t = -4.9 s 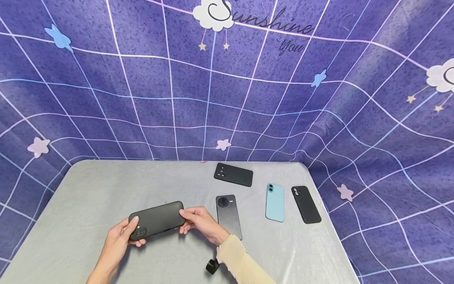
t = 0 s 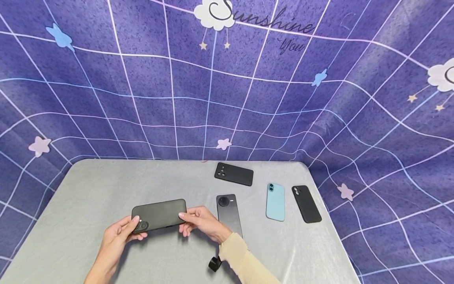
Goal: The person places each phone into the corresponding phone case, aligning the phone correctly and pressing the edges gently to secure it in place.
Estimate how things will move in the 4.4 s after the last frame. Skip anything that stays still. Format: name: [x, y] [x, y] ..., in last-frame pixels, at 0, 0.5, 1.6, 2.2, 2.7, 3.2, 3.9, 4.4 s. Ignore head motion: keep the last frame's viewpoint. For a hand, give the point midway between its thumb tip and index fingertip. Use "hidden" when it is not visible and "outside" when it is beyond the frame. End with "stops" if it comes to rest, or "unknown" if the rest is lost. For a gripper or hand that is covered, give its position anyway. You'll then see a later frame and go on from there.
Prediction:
black phone in black case: [160, 215] [160, 215] [162, 220] [163, 222] [164, 225] [163, 233] stops

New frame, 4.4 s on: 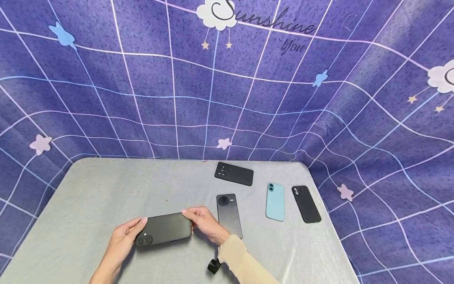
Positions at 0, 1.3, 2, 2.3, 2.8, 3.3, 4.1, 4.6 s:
black phone in black case: [165, 230] [163, 225] [161, 229] [156, 233] [151, 231] [148, 228] [148, 221] [151, 219]
left hand: [141, 219] [138, 223] [136, 224] [132, 221] [133, 214] [135, 207] [142, 200] [149, 198]
right hand: [177, 218] [175, 219] [182, 220] [194, 218] [212, 212] [222, 207] [232, 201] [233, 201]

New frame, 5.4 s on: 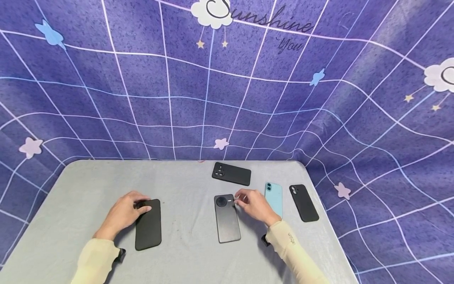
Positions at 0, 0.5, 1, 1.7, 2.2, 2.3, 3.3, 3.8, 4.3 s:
left hand: [146, 204] [148, 205] [179, 209] [205, 213] [212, 203] [213, 203] [217, 207] stops
right hand: [230, 200] [230, 199] [232, 195] [233, 192] [233, 183] [233, 181] [233, 171] [231, 174] [231, 175]

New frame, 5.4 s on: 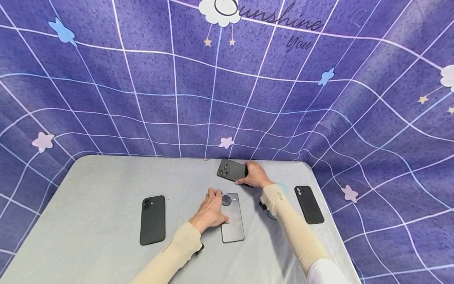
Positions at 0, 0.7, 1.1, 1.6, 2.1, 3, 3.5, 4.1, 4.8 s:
gray phone with round camera: [232, 217] [232, 218] [232, 219] [230, 219] [225, 219] [216, 221] [211, 218] stops
black case with four camera holes: [236, 172] [237, 174] [238, 176] [240, 181] [240, 185] [240, 193] [241, 196] [235, 203] [228, 208]
left hand: [221, 206] [223, 206] [220, 206] [221, 210] [215, 210] [203, 213] [198, 210] stops
right hand: [235, 174] [238, 174] [240, 177] [241, 182] [240, 187] [240, 196] [239, 199] [233, 206] [226, 210]

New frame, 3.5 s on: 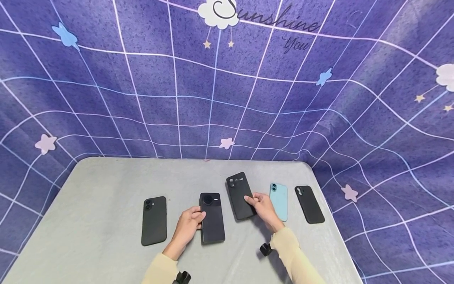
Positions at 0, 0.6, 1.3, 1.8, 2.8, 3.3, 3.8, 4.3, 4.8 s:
black case with four camera holes: [241, 196] [236, 204] [229, 208] [224, 210] [220, 211] stops
left hand: [199, 210] [201, 209] [202, 209] [203, 209] stops
right hand: [240, 199] [234, 206] [227, 210] [223, 213] stops

